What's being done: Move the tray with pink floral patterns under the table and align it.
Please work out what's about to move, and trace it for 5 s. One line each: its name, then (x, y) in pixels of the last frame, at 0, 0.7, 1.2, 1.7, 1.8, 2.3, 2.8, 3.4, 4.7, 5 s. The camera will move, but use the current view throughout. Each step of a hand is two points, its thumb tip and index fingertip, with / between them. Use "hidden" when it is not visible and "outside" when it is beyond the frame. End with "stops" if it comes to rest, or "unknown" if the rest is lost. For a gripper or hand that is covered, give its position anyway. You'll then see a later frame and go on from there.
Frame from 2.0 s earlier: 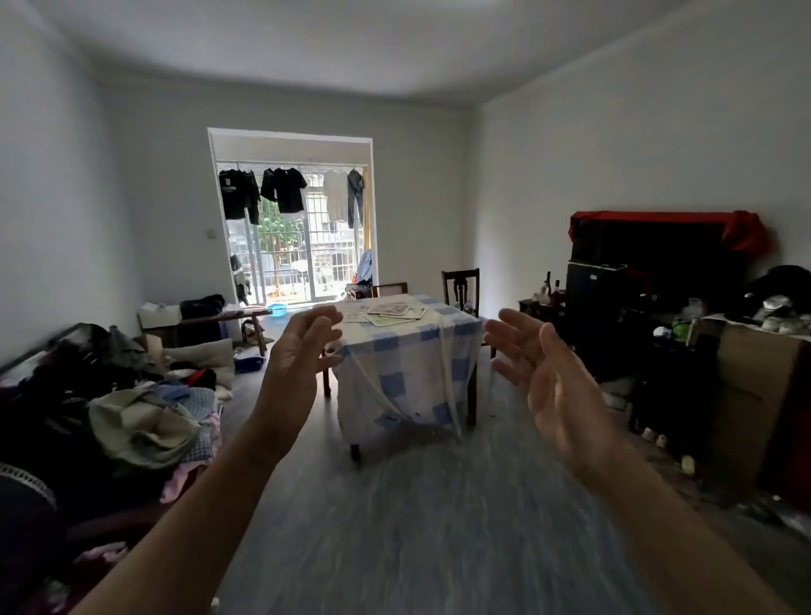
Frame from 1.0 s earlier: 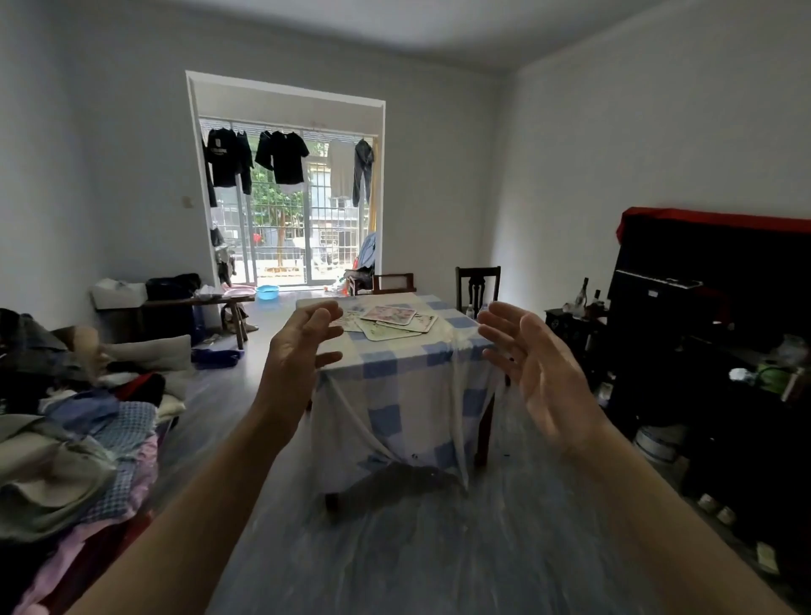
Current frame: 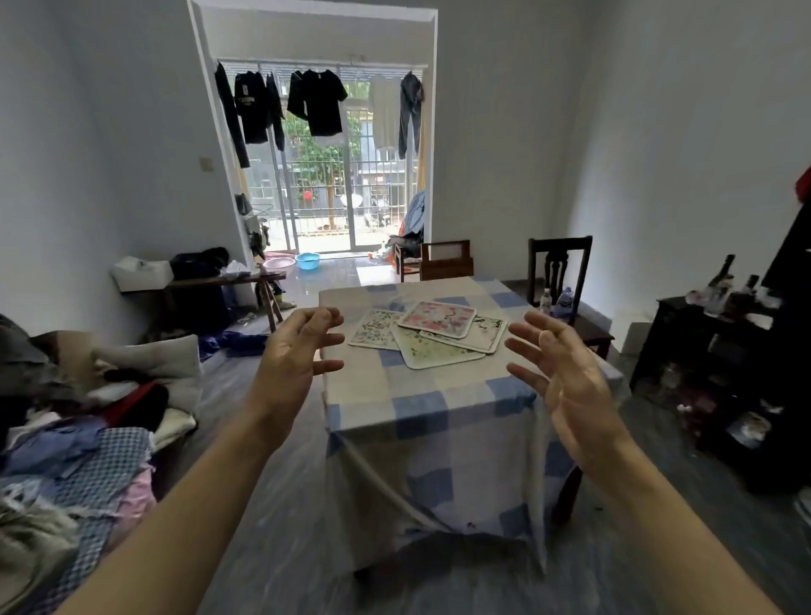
left hand: (322, 310)/(338, 309) (266, 242)/(279, 245) (293, 216)/(302, 221) (303, 211)/(311, 215) (302, 205)/(309, 208) (338, 203)/(344, 207) (392, 210)/(394, 215) (412, 213)/(411, 218) (464, 296)/(465, 301) (463, 314)/(473, 321)
right hand: (541, 332)/(521, 313) (359, 247)/(360, 244) (349, 220)/(354, 221) (335, 215)/(342, 217) (329, 207)/(338, 210) (354, 205)/(362, 207) (385, 216)/(393, 218) (384, 211)/(391, 216) (411, 296)/(411, 304) (413, 309)/(408, 316)

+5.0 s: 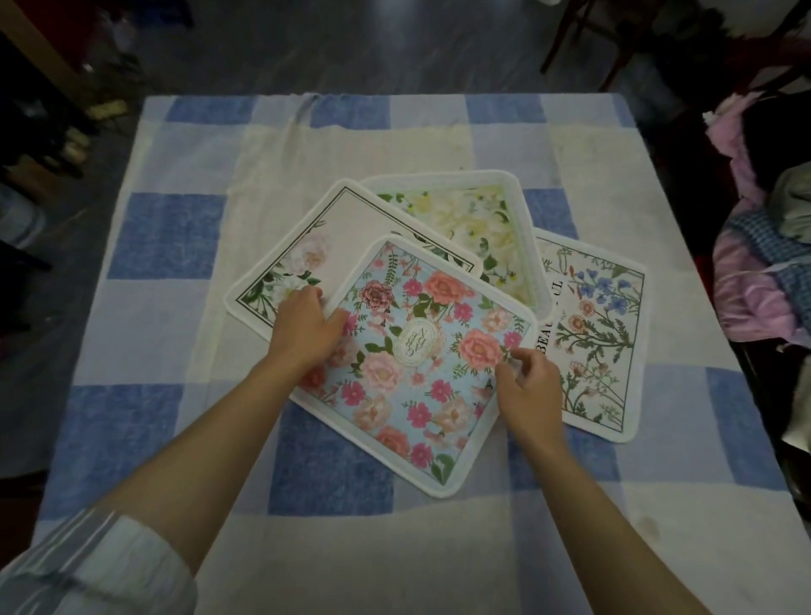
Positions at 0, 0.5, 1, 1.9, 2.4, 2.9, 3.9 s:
blue tray with pink flowers: (412, 351) (412, 351) (412, 351) (452, 541) (453, 547) stops
left hand: (348, 310)/(322, 309) (317, 318)/(324, 303) (340, 340)/(350, 323) (357, 516)/(365, 505) (361, 586)/(348, 558) outside outside
right hand: (502, 359)/(512, 350) (516, 359)/(518, 370) (548, 431)/(558, 445) (586, 587)/(591, 599) (566, 590)/(573, 564) (518, 524)/(511, 484) (563, 498)/(548, 490)

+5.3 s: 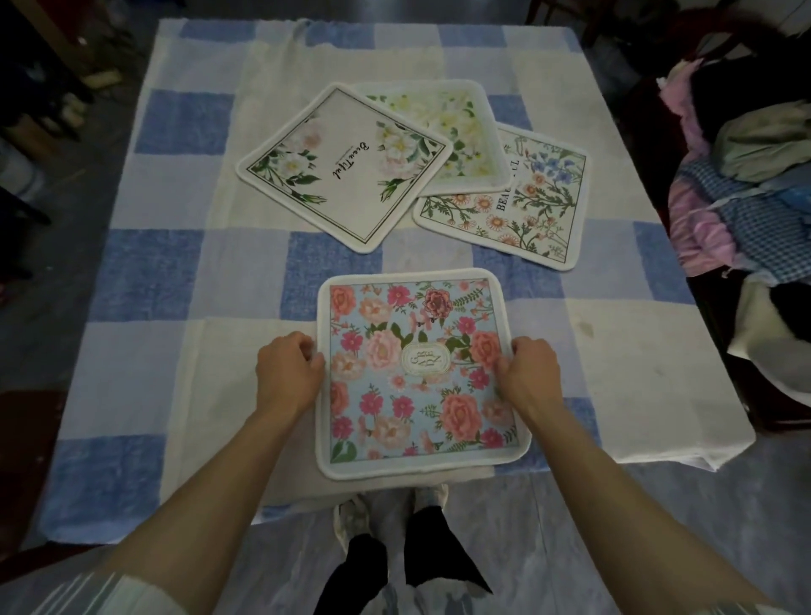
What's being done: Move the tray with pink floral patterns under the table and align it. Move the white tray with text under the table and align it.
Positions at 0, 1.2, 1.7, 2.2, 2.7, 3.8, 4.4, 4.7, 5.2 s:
left hand: (318, 351)/(312, 351) (335, 346)/(310, 316) (288, 370)/(259, 329) (36, 524)/(7, 467) outside (94, 105)/(123, 88) (196, 1)/outside outside (326, 19)/(344, 27)
right hand: (503, 355)/(513, 364) (482, 349)/(505, 323) (462, 382)/(490, 332) (316, 482)/(347, 402) outside/(52, 485) (163, 203)/(214, 197) (194, 116)/(232, 132) (245, 131)/(278, 152) (269, 118)/(290, 142)

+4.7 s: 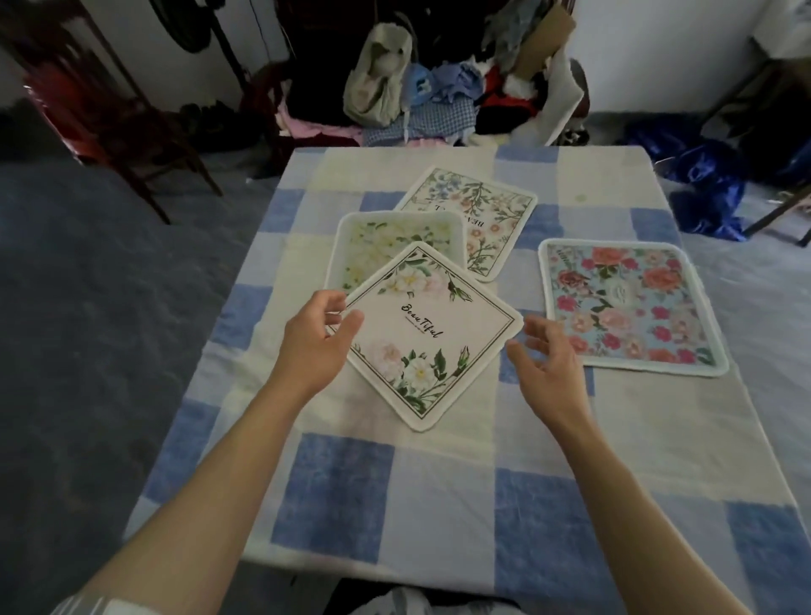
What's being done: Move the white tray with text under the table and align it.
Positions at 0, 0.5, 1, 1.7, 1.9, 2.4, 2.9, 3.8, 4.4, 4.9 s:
white tray with cursive text: (419, 326) (419, 326) (419, 326) (418, 323) (414, 321) (408, 324) (429, 389) (442, 431) (443, 430) (444, 440)
left hand: (357, 311)/(348, 296) (355, 271)/(353, 265) (372, 277)/(370, 270) (364, 279)/(371, 279) (359, 280)/(366, 279) (355, 281)/(362, 279) (375, 336)/(382, 332) (346, 414)/(342, 400) (345, 432)/(340, 426) (339, 470)/(340, 466)
right hand: (510, 340)/(525, 320) (478, 328)/(503, 315) (476, 339)/(500, 338) (481, 366)/(474, 376) (479, 365)/(466, 373) (479, 354)/(477, 357) (512, 430)/(510, 435) (532, 457)/(546, 445) (549, 423)/(559, 417) (536, 417)/(548, 402)

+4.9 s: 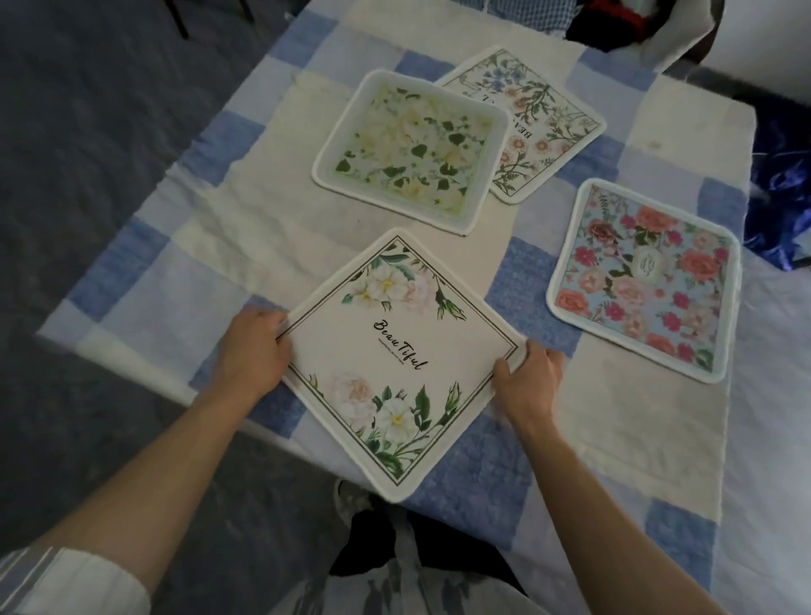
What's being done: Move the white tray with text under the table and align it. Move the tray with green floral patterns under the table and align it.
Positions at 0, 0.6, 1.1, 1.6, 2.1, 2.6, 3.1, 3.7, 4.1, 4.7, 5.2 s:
white tray with cursive text: (398, 349) (398, 358) (395, 358) (398, 361) (402, 363) (412, 369) (404, 366) stops
left hand: (278, 340)/(280, 337) (298, 348)/(290, 340) (313, 304)/(309, 309) (299, 331)/(305, 327) (307, 329)/(310, 328) (316, 332)/(322, 332) (314, 322)/(315, 324) (274, 310)/(283, 322) (200, 321)/(218, 338) (121, 202)/(130, 225) (151, 67)/(160, 97)
right hand: (502, 358)/(520, 348) (486, 375)/(503, 359) (464, 397)/(487, 389) (485, 389)/(488, 379) (484, 395)/(500, 386) (507, 420)/(502, 417) (495, 411)/(506, 406) (485, 438)/(504, 414) (396, 475)/(423, 441) (178, 348)/(230, 337) (194, 219)/(225, 223)

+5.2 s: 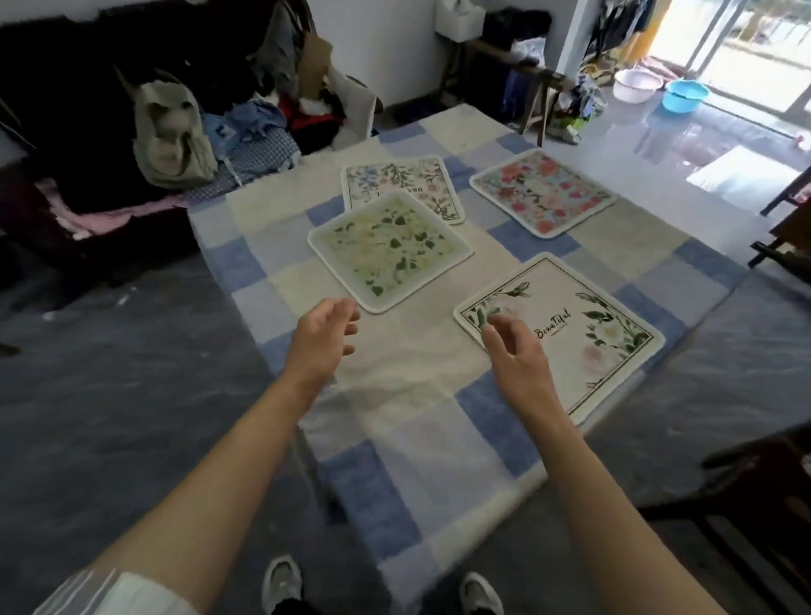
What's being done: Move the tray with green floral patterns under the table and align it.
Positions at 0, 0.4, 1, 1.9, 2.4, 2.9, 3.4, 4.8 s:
tray with green floral pattern: (389, 246) (389, 246) (389, 246) (389, 246) (388, 245) (386, 241) (367, 219) (338, 306)
left hand: (348, 298)/(361, 312) (249, 257)/(265, 275) (298, 190)/(306, 209) (365, 184)/(367, 191) (361, 207)/(363, 204) (356, 200)/(355, 198) (338, 181)/(338, 177) (305, 259)/(314, 255)
right hand: (485, 326)/(484, 319) (370, 313)/(379, 309) (388, 247)/(393, 245) (421, 246)/(432, 257) (418, 263)/(430, 274) (420, 273)/(422, 277) (401, 250)/(396, 247) (362, 348)/(363, 346)

